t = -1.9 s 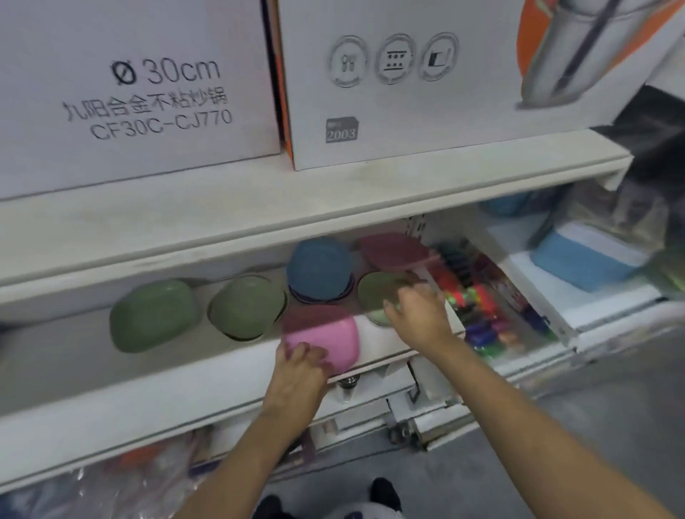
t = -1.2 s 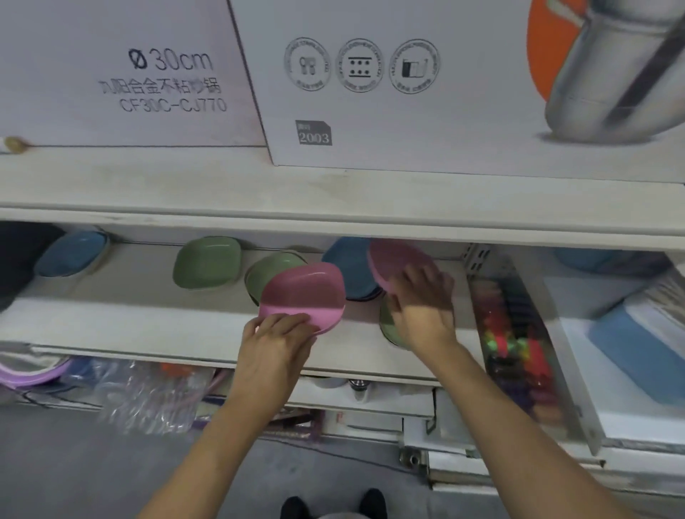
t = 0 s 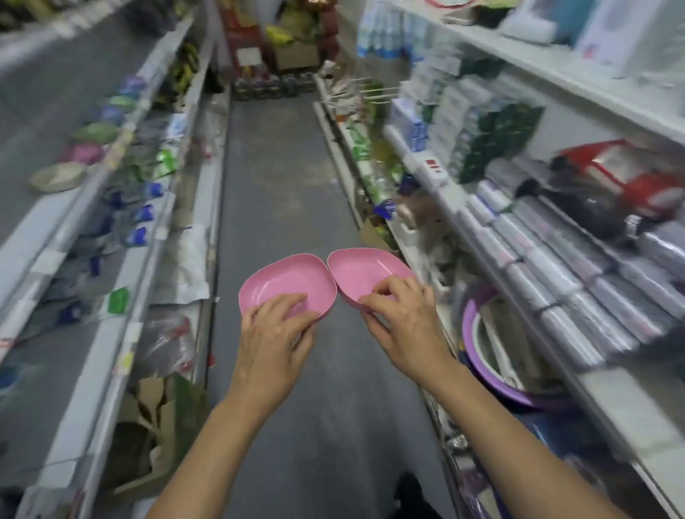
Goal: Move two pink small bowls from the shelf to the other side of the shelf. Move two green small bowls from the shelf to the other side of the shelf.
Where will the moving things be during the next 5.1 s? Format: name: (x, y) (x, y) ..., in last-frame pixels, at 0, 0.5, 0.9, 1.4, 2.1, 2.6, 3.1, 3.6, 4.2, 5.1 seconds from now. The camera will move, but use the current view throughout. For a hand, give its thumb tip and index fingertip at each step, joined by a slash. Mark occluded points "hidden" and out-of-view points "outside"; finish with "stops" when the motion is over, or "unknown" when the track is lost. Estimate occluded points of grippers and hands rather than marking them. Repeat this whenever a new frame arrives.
pink small bowl: (287, 290) (194, 195) (124, 173) (55, 148) (74, 152) (83, 149) stops
pink small bowl: (369, 277) (254, 150) (178, 123) (102, 112) hidden hidden hidden hidden hidden hidden
left hand: (308, 328)/(315, 319) (211, 202)/(213, 204) (149, 168)/(152, 170) (76, 140)/(81, 148) (95, 144)/(96, 147) (98, 150)/(90, 148) (126, 135)/(128, 135) (283, 113)/(290, 117) (510, 252)/(528, 262) outside
right hand: (367, 310)/(366, 306) (257, 181)/(253, 178) (194, 151)/(188, 146) (127, 134)/(121, 132) (84, 117)/(82, 122) (89, 134)/(88, 140) (136, 124)/(136, 129) (305, 111)/(307, 111) (535, 254)/(545, 261) outside

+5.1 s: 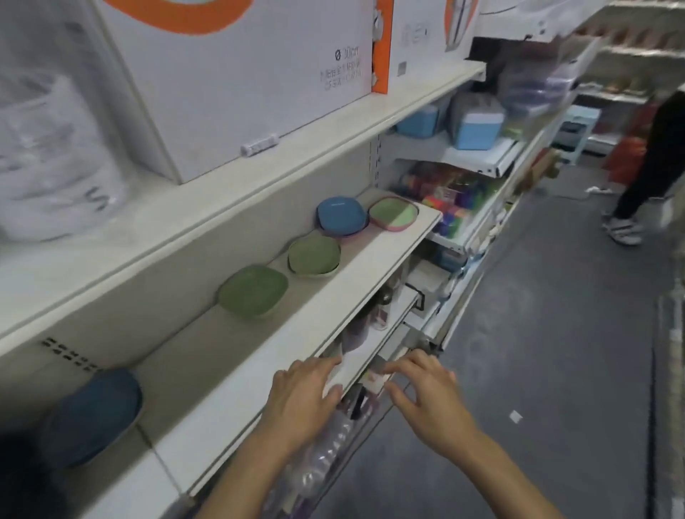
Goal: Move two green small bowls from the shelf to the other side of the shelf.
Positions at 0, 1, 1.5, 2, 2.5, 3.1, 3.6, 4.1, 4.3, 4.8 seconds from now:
green small bowl: (254, 290) (266, 287) (294, 276) (262, 470) hidden hidden hidden hidden hidden hidden
green small bowl: (314, 255) (314, 256) (330, 234) (269, 360) hidden hidden hidden hidden hidden hidden
left hand: (335, 383)/(341, 355) (279, 311)/(279, 313) (315, 296)/(312, 291) (300, 477)/(290, 473) unknown
right hand: (387, 380)/(380, 372) (344, 275)/(337, 272) (353, 255)/(350, 249) (300, 365)/(298, 365) unknown

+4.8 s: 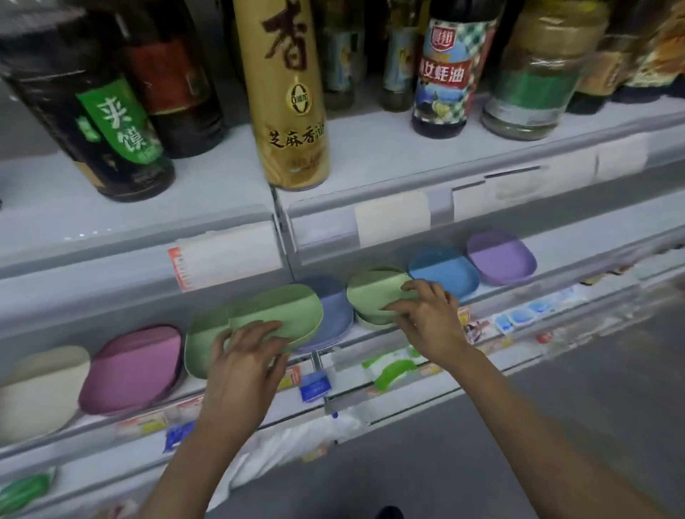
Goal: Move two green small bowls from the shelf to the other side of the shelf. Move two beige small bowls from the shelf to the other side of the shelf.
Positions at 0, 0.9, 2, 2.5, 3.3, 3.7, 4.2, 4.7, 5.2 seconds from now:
green small bowl: (275, 318) (208, 347) (232, 336) stops
left hand: (281, 355)/(285, 353) (208, 393)/(214, 387) outside unknown
right hand: (399, 324)/(389, 314) (294, 346)/(289, 340) outside unknown

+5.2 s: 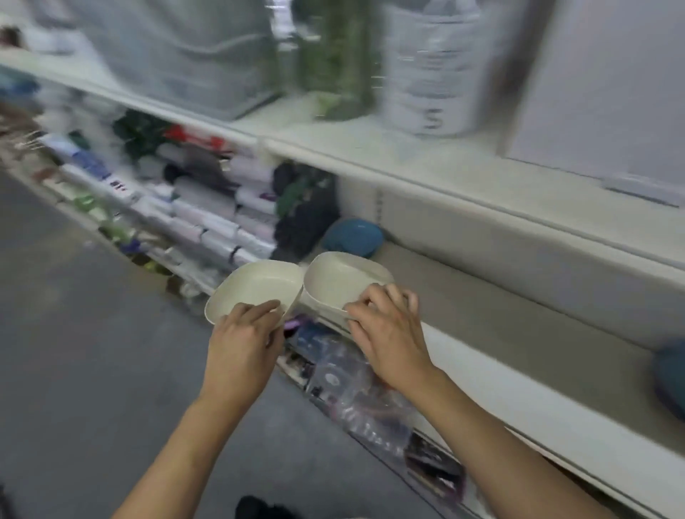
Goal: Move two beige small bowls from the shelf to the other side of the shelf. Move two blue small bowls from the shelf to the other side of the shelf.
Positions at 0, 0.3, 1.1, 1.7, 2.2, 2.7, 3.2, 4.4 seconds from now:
beige small bowl: (255, 292) (5, 321) outside outside outside outside outside outside
beige small bowl: (348, 284) (119, 269) outside outside outside outside hidden hidden
left hand: (273, 329)/(278, 324) (58, 345)/(63, 333) outside outside outside outside outside outside
right hand: (355, 321)/(353, 319) (126, 305)/(119, 304) outside outside outside outside outside outside

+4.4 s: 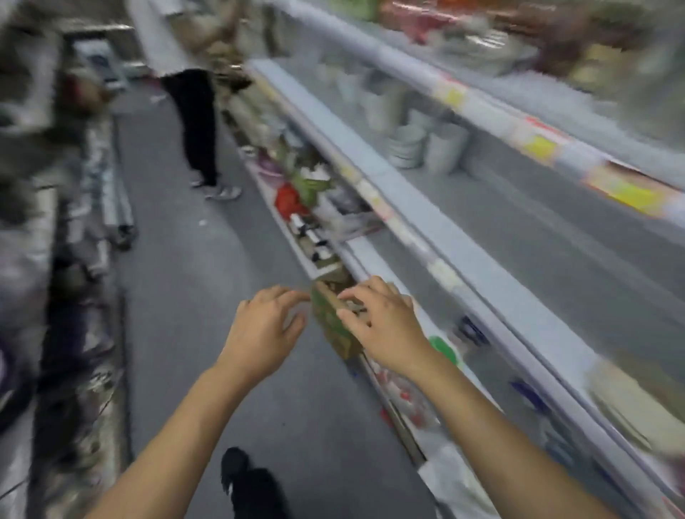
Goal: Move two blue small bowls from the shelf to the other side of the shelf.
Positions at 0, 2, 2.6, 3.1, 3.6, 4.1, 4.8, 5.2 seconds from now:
blue small bowl: hidden outside outside outside outside outside (183, 366) (419, 394)
blue small bowl: hidden outside outside outside outside outside (8, 345) outside
left hand: (303, 310)/(309, 300) outside outside outside outside outside (195, 375)/(181, 391) (391, 415)/(401, 437)
right hand: (340, 310)/(339, 297) outside outside outside outside outside (105, 423)/(111, 424) outside

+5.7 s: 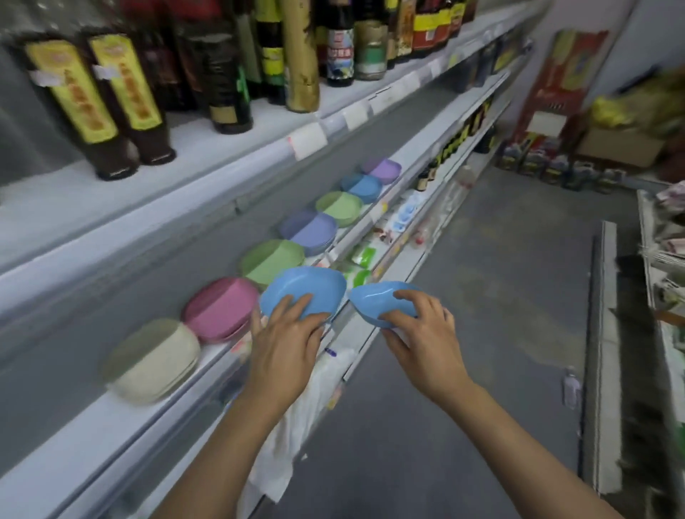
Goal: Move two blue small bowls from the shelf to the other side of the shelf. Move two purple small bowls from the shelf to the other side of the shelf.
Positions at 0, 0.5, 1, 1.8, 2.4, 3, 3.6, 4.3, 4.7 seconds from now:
blue small bowl: (303, 294) (363, 196) (347, 168) (373, 166) (394, 161) hidden hidden hidden hidden
blue small bowl: (385, 303) (418, 184) (376, 158) hidden hidden hidden hidden hidden hidden
left hand: (317, 327)/(325, 323) (366, 223)/(363, 230) (349, 194)/(345, 198) (384, 186)/(371, 186) (377, 249)/(359, 259) unknown
right hand: (387, 332)/(384, 321) (410, 225)/(408, 216) (375, 195)/(370, 191) (395, 163)/(391, 170) (374, 238)/(362, 247) outside unknown

